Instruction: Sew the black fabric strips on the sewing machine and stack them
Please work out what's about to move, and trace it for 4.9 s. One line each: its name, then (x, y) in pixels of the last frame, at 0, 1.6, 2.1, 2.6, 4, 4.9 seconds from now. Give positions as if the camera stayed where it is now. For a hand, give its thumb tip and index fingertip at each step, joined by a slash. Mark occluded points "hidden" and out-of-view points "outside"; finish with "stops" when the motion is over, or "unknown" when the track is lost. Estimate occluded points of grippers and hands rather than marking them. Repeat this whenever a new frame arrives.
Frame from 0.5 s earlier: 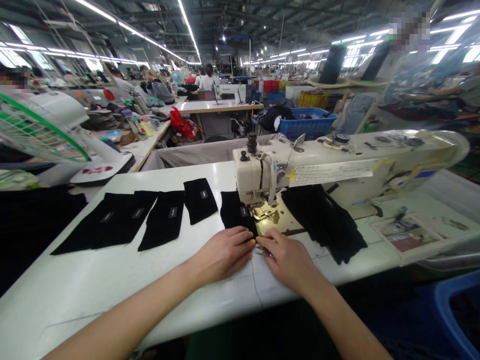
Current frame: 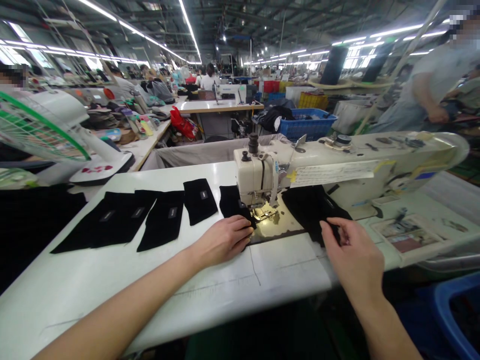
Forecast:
black fabric strip with label: (233, 204) (227, 193) (222, 201) (191, 191) (199, 190) (199, 190)
black fabric strip with label: hidden hidden hidden (360, 206) (272, 328) (243, 289)
black fabric strip with label: (199, 201) (199, 201) (188, 199) (160, 189) (171, 192) (171, 192)
black fabric strip with label: (163, 220) (163, 220) (163, 220) (124, 211) (140, 211) (140, 211)
black fabric strip with label: (132, 217) (132, 217) (132, 217) (98, 212) (113, 212) (113, 212)
black fabric strip with label: (96, 222) (96, 222) (96, 222) (62, 230) (75, 227) (75, 227)
purple thread snips: (342, 235) hidden hidden (428, 231) (318, 286) (286, 300)
left hand: (250, 238)/(256, 234) (246, 221)/(250, 218) (224, 224)/(221, 207) (197, 210)/(193, 195) (277, 289)/(277, 269) (242, 221)/(238, 229)

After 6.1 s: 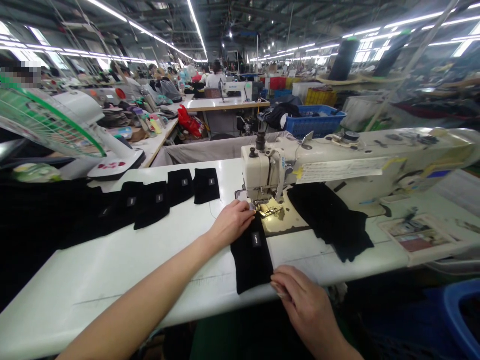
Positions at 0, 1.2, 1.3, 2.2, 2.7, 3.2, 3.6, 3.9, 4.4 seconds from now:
black fabric strip with label: (252, 255) (250, 242) (250, 243) (249, 226) (246, 215) (244, 206) (241, 199) (238, 193) (235, 189)
purple thread snips: (279, 289) (277, 303) (277, 303) (273, 275) (267, 255) (267, 244) (285, 249) (294, 249) (316, 242)
left hand: (253, 217)/(254, 217) (265, 283)/(270, 278) (262, 298)/(273, 285) (260, 275)/(270, 263) (258, 258)/(266, 249) (255, 243)/(262, 236) (254, 232)/(260, 226) (253, 225)/(258, 221) (253, 219)/(258, 216)
right hand: (279, 284)/(271, 284) (287, 294)/(269, 281) (287, 295)/(270, 280) (283, 271)/(264, 261) (277, 253)/(261, 245) (275, 243)/(262, 235) (295, 249)/(278, 238) (304, 250)/(288, 238) (319, 238)/(306, 229)

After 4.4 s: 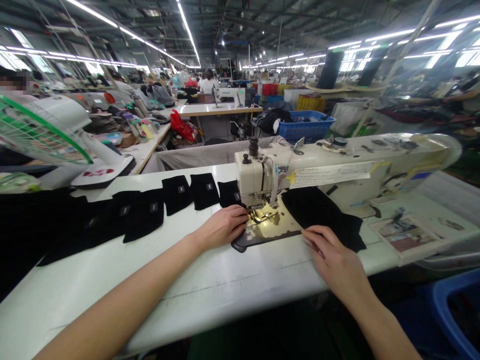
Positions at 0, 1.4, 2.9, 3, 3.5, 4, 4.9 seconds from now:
black fabric strip with label: (204, 191) (178, 181) (188, 188) stops
black fabric strip with label: (229, 195) (205, 187) (214, 192) stops
black fabric strip with label: hidden (318, 216) (257, 275) (269, 270) (294, 338) (257, 261) (249, 276)
purple thread snips: (311, 246) (352, 236) (312, 290) (341, 280) (339, 266) (297, 299) (293, 306)
left hand: (248, 225)/(253, 222) (206, 199)/(206, 188) (251, 230)/(246, 229) (248, 245)/(240, 240) (295, 314)/(291, 299) (249, 238)/(250, 227) unknown
right hand: (315, 242)/(301, 233) (346, 231)/(341, 231) (292, 288)/(287, 284) (309, 275)/(305, 270) (311, 259)/(294, 252) (273, 300)/(276, 304) (273, 299)/(270, 297)

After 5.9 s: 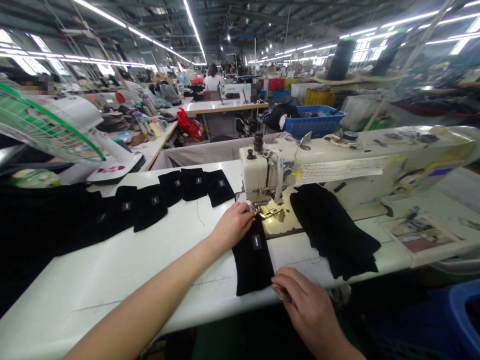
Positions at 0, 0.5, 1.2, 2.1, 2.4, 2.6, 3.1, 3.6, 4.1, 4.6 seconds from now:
black fabric strip with label: (253, 256) (251, 256) (249, 253) (249, 240) (248, 235) (248, 228) (245, 217) (243, 208) (240, 199) (236, 191)
purple thread snips: (281, 293) (278, 293) (274, 288) (277, 291) (276, 284) (272, 273) (269, 255) (280, 255) (342, 254) (346, 253)
left hand: (254, 218)/(256, 219) (253, 218)/(256, 217) (250, 218)/(255, 216) (257, 298)/(273, 284) (258, 289)/(271, 277) (259, 278)/(269, 269) (257, 261)/(265, 253) (255, 247)/(263, 238) (255, 233)/(260, 228) (252, 223)/(258, 218)
right hand: (283, 285)/(272, 286) (283, 288)/(270, 290) (287, 293)/(271, 291) (291, 296)/(267, 278) (288, 286)/(267, 274) (283, 276)/(265, 265) (276, 256)/(263, 249) (290, 256)/(275, 245) (331, 247)/(333, 235) (332, 245)/(338, 236)

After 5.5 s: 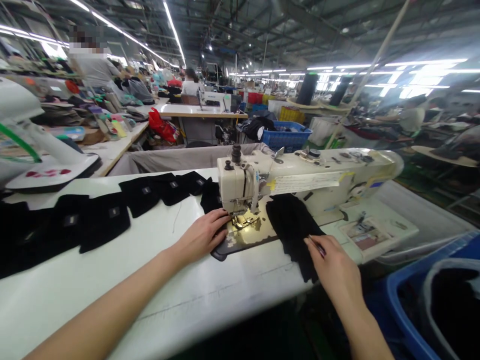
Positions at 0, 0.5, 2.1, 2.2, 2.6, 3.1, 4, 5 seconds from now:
black fabric strip with label: (212, 199) (190, 201) (188, 208) stops
black fabric strip with label: (295, 230) (301, 234) (349, 248) (324, 238) (235, 300) (230, 292) (226, 276) (226, 271)
purple thread snips: (318, 247) (337, 242) (424, 263) (387, 268) (280, 313) (271, 314) (255, 318) (253, 309)
left hand: (228, 229)/(234, 221) (198, 224)/(199, 216) (323, 236)/(328, 231) (313, 232)/(309, 224) (235, 241)/(231, 235) unknown
right hand: (308, 241)/(310, 240) (326, 238)/(325, 236) (383, 244)/(371, 235) (353, 257)/(354, 230) (257, 314)/(258, 324) (250, 308)/(255, 307) (265, 306)/(248, 309) (263, 300)/(247, 304)

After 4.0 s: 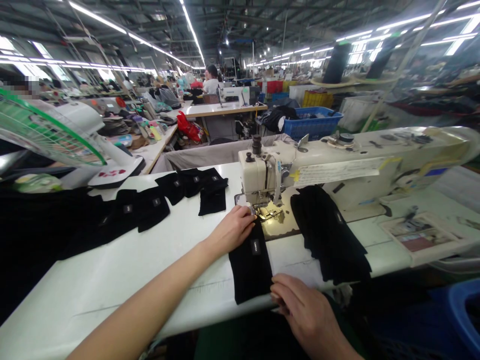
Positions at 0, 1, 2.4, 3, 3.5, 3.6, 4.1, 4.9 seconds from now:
black fabric strip with label: (251, 262) (250, 257) (248, 244) (247, 235) (244, 219) (243, 216) (241, 205) (235, 194)
purple thread snips: (279, 303) (277, 295) (280, 308) (275, 287) (269, 257) (267, 253) (260, 237) (282, 252)
left hand: (254, 222)/(258, 221) (253, 220)/(257, 218) (257, 301)/(271, 285) (259, 289)/(271, 275) (257, 263)/(265, 253) (256, 258)/(265, 249) (254, 240)/(260, 233) (252, 221)/(257, 218)
right hand: (289, 293)/(272, 293) (287, 288)/(271, 289) (289, 295)/(269, 284) (284, 281)/(266, 274) (274, 255)/(264, 251) (273, 251)/(264, 247) (268, 237)/(261, 233) (291, 252)/(275, 243)

